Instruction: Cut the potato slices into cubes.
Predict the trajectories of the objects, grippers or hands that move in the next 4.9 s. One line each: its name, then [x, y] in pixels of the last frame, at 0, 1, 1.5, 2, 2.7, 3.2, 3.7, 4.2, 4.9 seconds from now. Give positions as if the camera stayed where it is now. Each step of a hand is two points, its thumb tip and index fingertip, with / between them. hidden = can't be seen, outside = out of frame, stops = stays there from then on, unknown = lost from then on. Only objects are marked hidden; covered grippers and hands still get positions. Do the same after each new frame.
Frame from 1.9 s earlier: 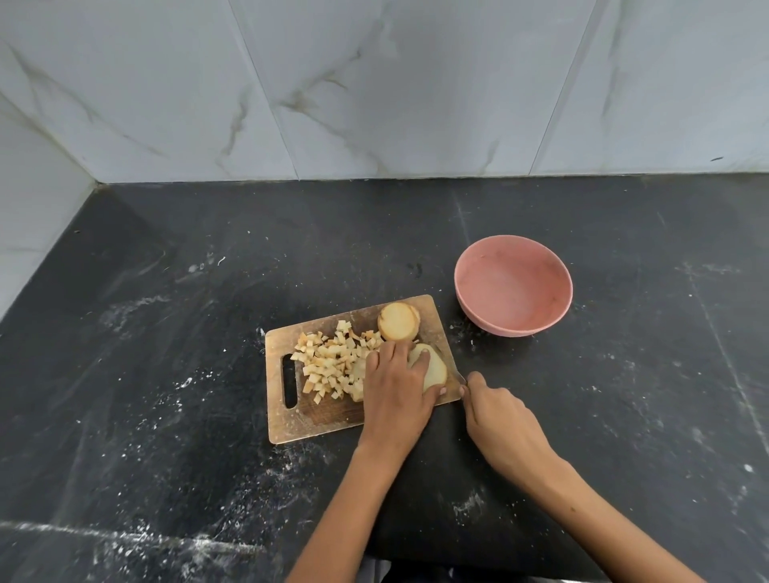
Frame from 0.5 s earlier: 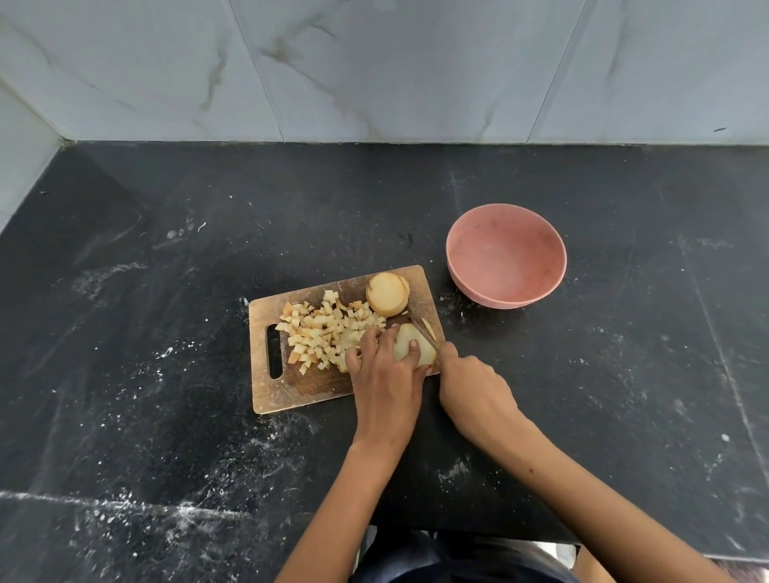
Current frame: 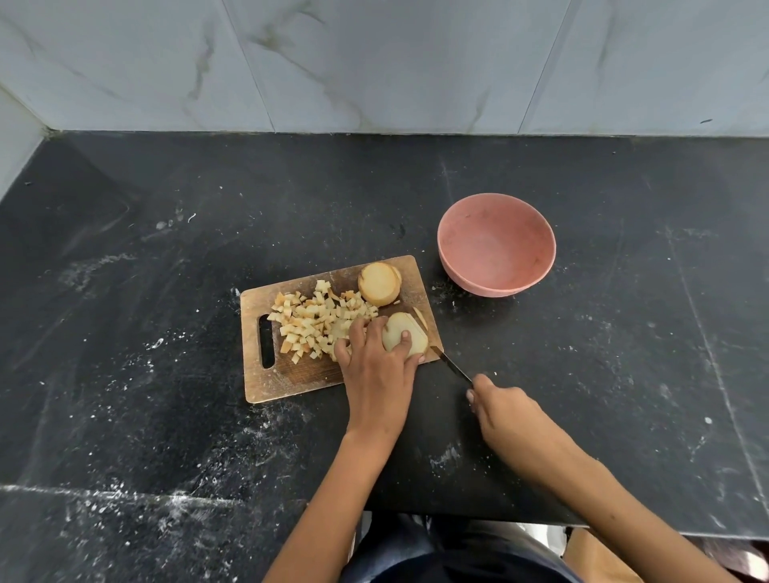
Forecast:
yellow-handled knife: [458, 370] [452, 373] [421, 335] [436, 357] [451, 373] [434, 344] [410, 336] [443, 375] [428, 342]
left hand: [411, 353]/[404, 337] [411, 358]/[407, 350] [409, 358]/[405, 351] [408, 358]/[407, 353] stops
right hand: [466, 387]/[477, 404] [477, 402]/[476, 404] [431, 351]/[434, 355] [456, 383]/[454, 381] [461, 393]/[473, 405] [437, 354]/[448, 365] [425, 356]/[423, 355] [452, 390]/[461, 410] [434, 354]/[440, 361]

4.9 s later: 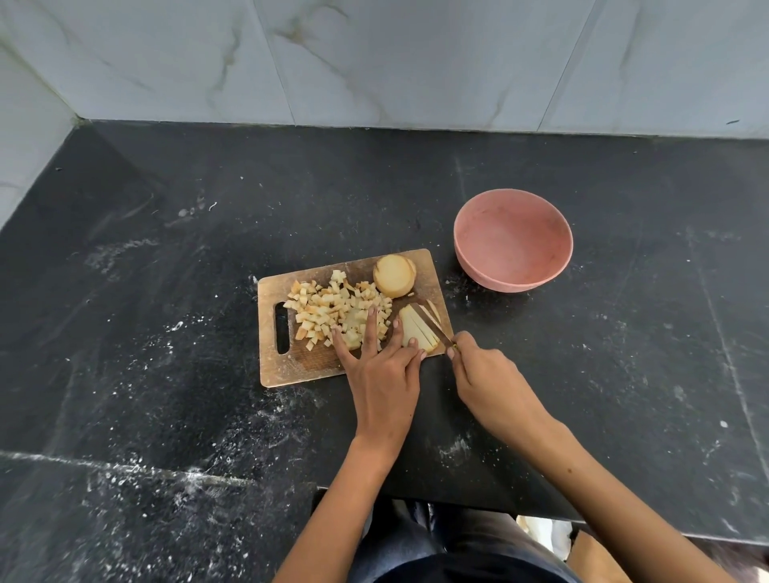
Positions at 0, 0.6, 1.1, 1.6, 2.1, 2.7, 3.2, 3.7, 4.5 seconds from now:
yellow-handled knife: [441, 334] [451, 362] [448, 348] [423, 336] [461, 379] [426, 340] [451, 376] [445, 350] [445, 375]
right hand: [447, 346]/[452, 354] [462, 386]/[471, 395] [456, 365]/[465, 382] [443, 363]/[438, 360] [471, 405]/[483, 418] [438, 354]/[443, 356] [469, 405]/[475, 412] [452, 367]/[465, 386] [475, 416]/[469, 410]

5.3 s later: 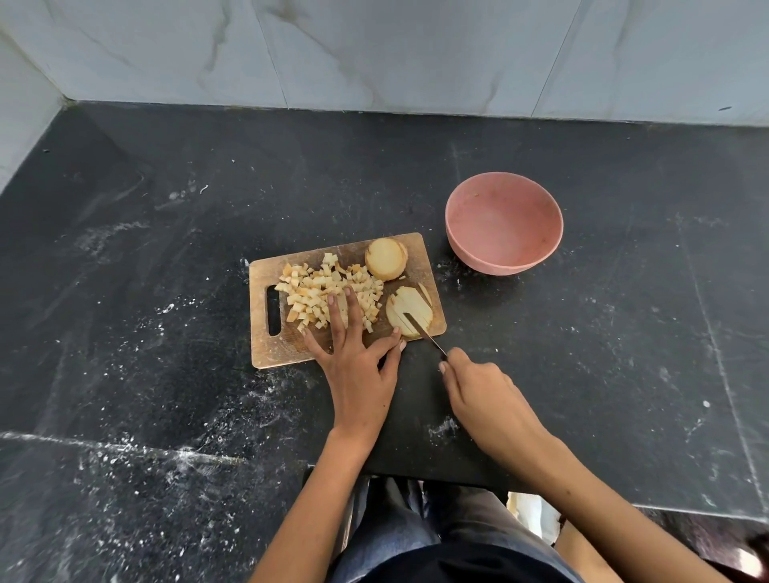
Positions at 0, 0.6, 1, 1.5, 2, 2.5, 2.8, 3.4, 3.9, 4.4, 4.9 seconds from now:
yellow-handled knife: [431, 340] [425, 348] [426, 347] [450, 360] [481, 319] [462, 310] [458, 304] [458, 313] [458, 305] [453, 305] [437, 305]
pale potato slices: [408, 310] [409, 311] [409, 310] [409, 310] [413, 318] [421, 314] [426, 307] [422, 304] [419, 300] stops
left hand: [402, 340]/[405, 341] [400, 338]/[400, 341] [400, 340]/[400, 345] [396, 336]/[395, 334] [408, 323]/[435, 304] [414, 317]/[429, 288] [423, 307]/[420, 278] [420, 325]/[418, 294] [420, 318]/[420, 317] stops
right hand: [439, 360]/[452, 378] [453, 379]/[445, 373] [433, 363]/[444, 379] [455, 376]/[469, 393] [486, 338]/[491, 360] [468, 328]/[473, 348] [462, 320]/[467, 338] [460, 330]/[467, 347] [456, 324]/[466, 342] [454, 321]/[459, 339] [441, 329]/[440, 330]

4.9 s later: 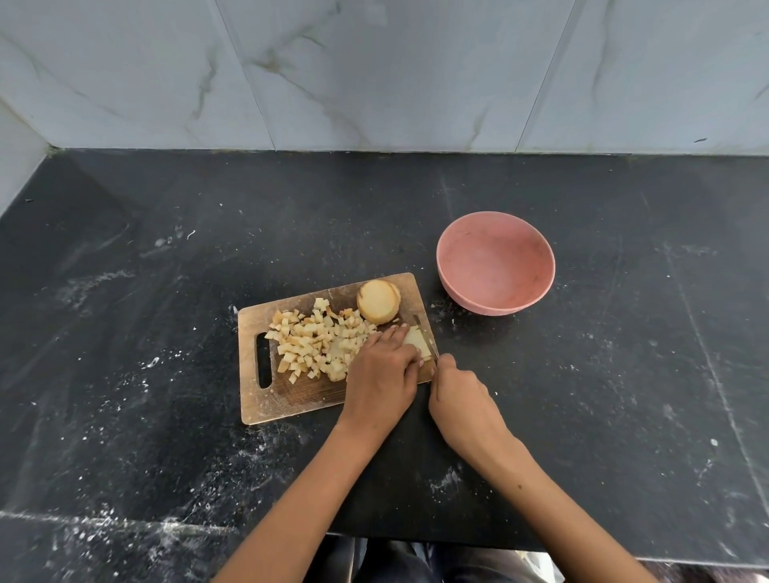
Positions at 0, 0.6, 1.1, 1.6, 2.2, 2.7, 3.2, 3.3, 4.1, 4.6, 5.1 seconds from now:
yellow-handled knife: [433, 349] [446, 387] [449, 395] [441, 362] [435, 371] [441, 382] [446, 382] [442, 371] [434, 380] [442, 392] [445, 398]
right hand: [438, 375]/[437, 375] [449, 413]/[457, 427] [455, 428]/[461, 441] [441, 374]/[448, 389] [445, 401]/[446, 406] [453, 411]/[454, 419] [448, 402]/[458, 422] [445, 393]/[455, 413] [446, 406]/[451, 414] [453, 422]/[463, 435] [455, 425]/[466, 440]

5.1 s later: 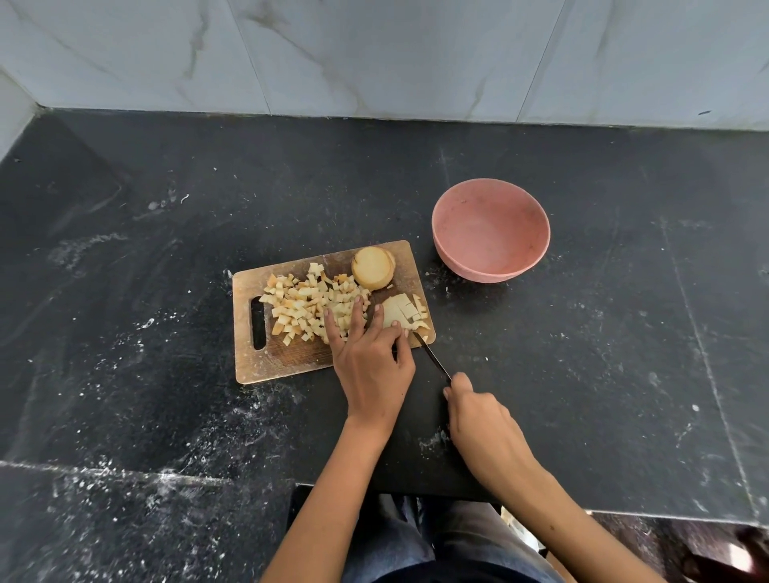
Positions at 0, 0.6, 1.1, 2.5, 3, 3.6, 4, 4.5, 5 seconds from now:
yellow-handled knife: [436, 361] [412, 322] [417, 336] [423, 327] [439, 322] [441, 292] [428, 293] [402, 325] [407, 331]
left hand: [401, 332]/[400, 331] [397, 336]/[399, 330] [396, 339]/[398, 335] [395, 339]/[397, 331] [392, 342]/[392, 336] [392, 341]/[393, 334] [392, 340]/[392, 338] [394, 336]/[392, 333] [394, 334]/[390, 343]
right hand: [445, 387]/[456, 401] [417, 334]/[424, 344] [433, 364]/[432, 363] [410, 346]/[423, 343] [429, 343]/[434, 356] [432, 314]/[421, 319] [419, 297]/[428, 316] [410, 340]/[421, 347] [419, 354]/[422, 342]

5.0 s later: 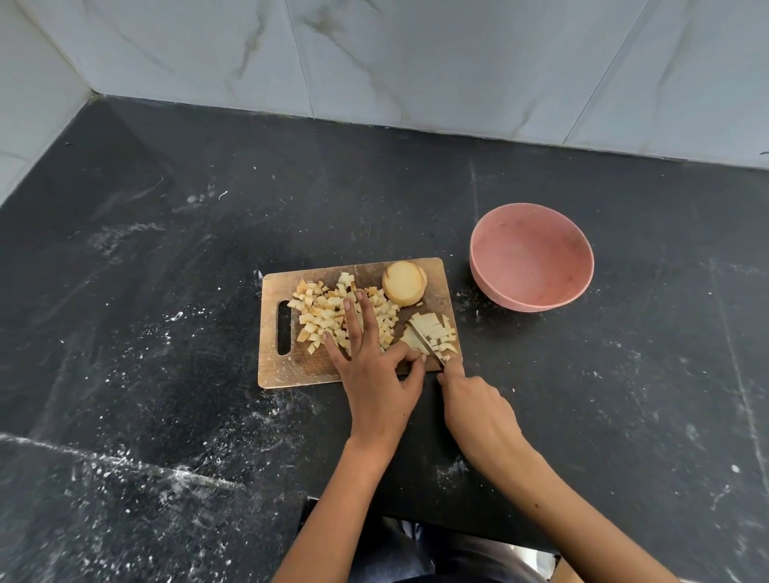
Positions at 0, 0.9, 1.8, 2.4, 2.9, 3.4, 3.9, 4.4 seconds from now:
yellow-handled knife: [433, 352] [449, 375] [442, 367] [430, 352] [427, 355] [437, 367] [448, 380] [471, 341]
left hand: [420, 354]/[415, 364] [416, 352]/[413, 363] [417, 354]/[414, 364] [411, 355]/[406, 345] [409, 351]/[412, 358] [409, 352]/[407, 363] [409, 348]/[408, 363] [395, 343]/[397, 338]
right hand: [443, 377]/[446, 365] [455, 399]/[468, 412] [450, 394]/[462, 407] [437, 371]/[444, 376] [439, 380]/[443, 373] [453, 395]/[458, 400] [458, 402]/[471, 416] [449, 365]/[474, 375]

